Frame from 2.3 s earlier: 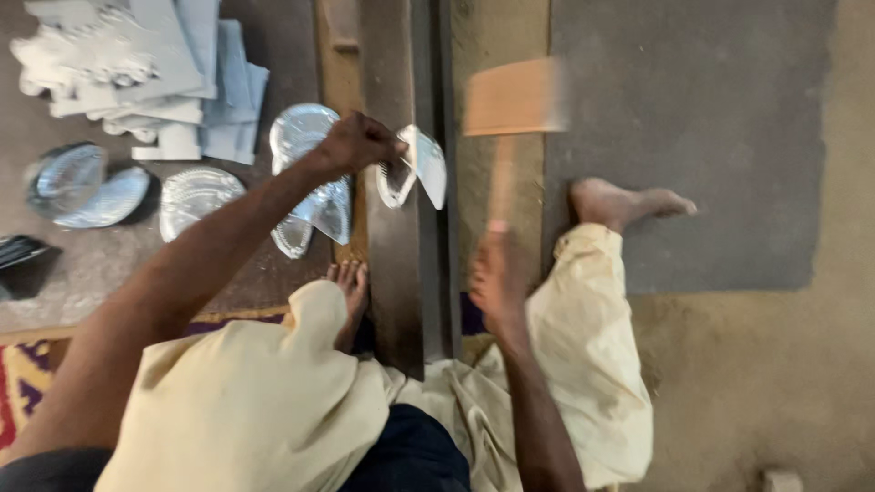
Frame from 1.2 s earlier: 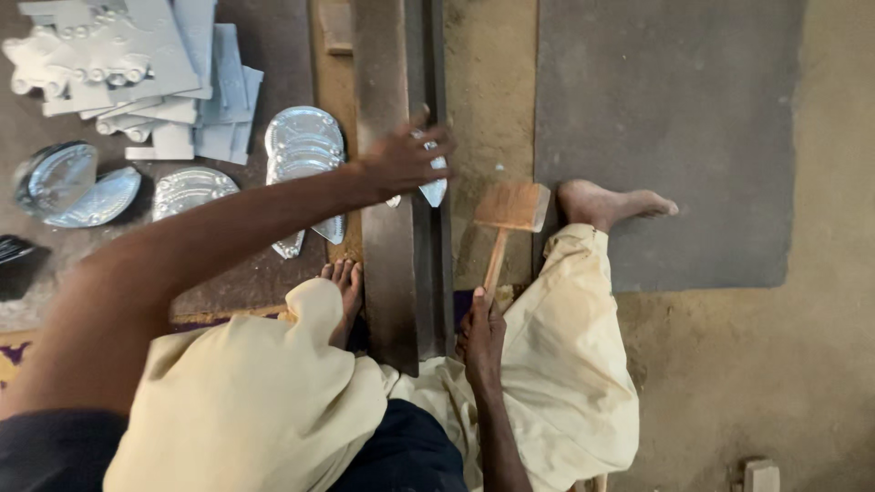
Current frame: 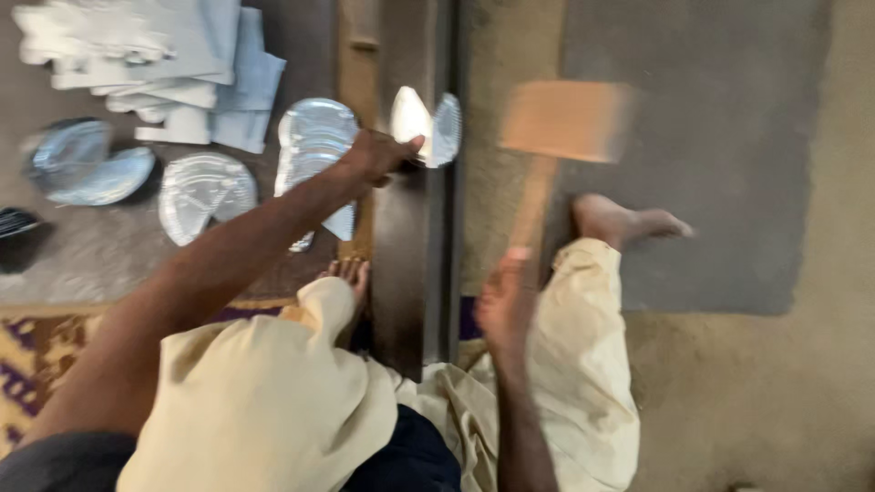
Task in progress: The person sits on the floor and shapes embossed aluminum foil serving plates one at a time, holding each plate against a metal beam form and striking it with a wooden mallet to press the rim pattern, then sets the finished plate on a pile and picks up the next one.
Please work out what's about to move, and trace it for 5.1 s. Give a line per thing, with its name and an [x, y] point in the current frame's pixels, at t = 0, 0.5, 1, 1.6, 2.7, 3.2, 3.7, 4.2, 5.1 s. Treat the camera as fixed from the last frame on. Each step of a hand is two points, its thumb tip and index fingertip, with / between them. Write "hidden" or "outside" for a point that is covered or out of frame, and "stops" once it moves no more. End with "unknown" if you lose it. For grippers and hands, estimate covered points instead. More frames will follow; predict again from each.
wooden mallet: [563, 122] [527, 175] [616, 206] [517, 240] [513, 246] stops
folded embossed metal plate stack: [425, 128] [422, 129] [267, 169] [95, 171] [99, 182] stops
notched embossed metal plate stack: hidden hidden hidden hidden [327, 210] [374, 233] [374, 241] [398, 254] [432, 152]
left hand: [422, 139]/[402, 163] [421, 137]/[406, 152] [273, 199]/[269, 166] [166, 212]/[120, 176] [318, 232]/[298, 218] [354, 280]/[360, 226] [355, 292]/[366, 218] [283, 242]/[285, 235] [409, 166]/[407, 154]
right hand: [518, 256]/[497, 281] [496, 267]/[480, 295] [706, 237]/[668, 248] [494, 280]/[489, 298] [306, 274]/[360, 165] [332, 290]/[384, 192] [347, 312]/[384, 188] [357, 304]/[422, 202] [459, 246]/[501, 225]

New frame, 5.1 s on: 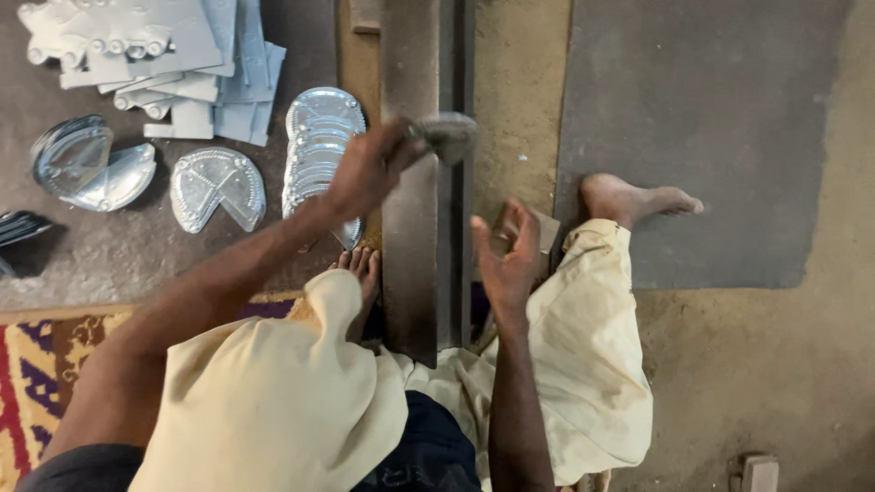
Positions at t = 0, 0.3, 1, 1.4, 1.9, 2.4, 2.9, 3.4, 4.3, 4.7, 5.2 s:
wooden mallet: [539, 230] [531, 228] [552, 188] [669, 110] [524, 117] [728, 96] [483, 92] [514, 66] [614, 33] [513, 154] [496, 229]
notched embossed metal plate stack: [443, 135] [441, 128] [439, 129] [439, 129] [438, 128] [440, 129] [438, 129] [433, 144] [423, 143] [410, 150] [417, 166]
left hand: [420, 151]/[418, 139] [428, 118]/[420, 125] [415, 122]/[411, 139] [416, 122]/[420, 130] [416, 122]/[418, 129] [414, 125]/[416, 132] [417, 122]/[417, 130] [417, 137]/[416, 144] [409, 143]/[406, 138] [396, 149]/[391, 144] [401, 145]/[387, 151]
right hand: [472, 230]/[513, 207] [495, 282]/[517, 287] [520, 271]/[504, 291] [549, 259]/[517, 268] [504, 235]/[490, 263] [557, 216]/[529, 217] [506, 222]/[497, 239] [516, 200]/[498, 216] [530, 221]/[510, 237] [496, 252]/[480, 284] [498, 247]/[504, 246]

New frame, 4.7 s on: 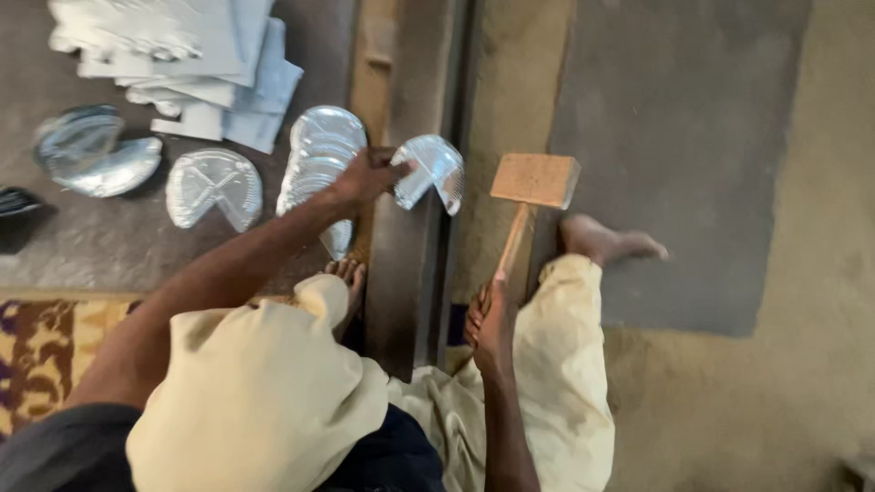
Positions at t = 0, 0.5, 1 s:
wooden mallet: [535, 180] [513, 246] [513, 246]
notched embossed metal plate stack: [428, 171] [434, 185] [429, 202]
right hand: [502, 273]/[484, 303] [504, 269]/[508, 270] [449, 172]/[447, 184]

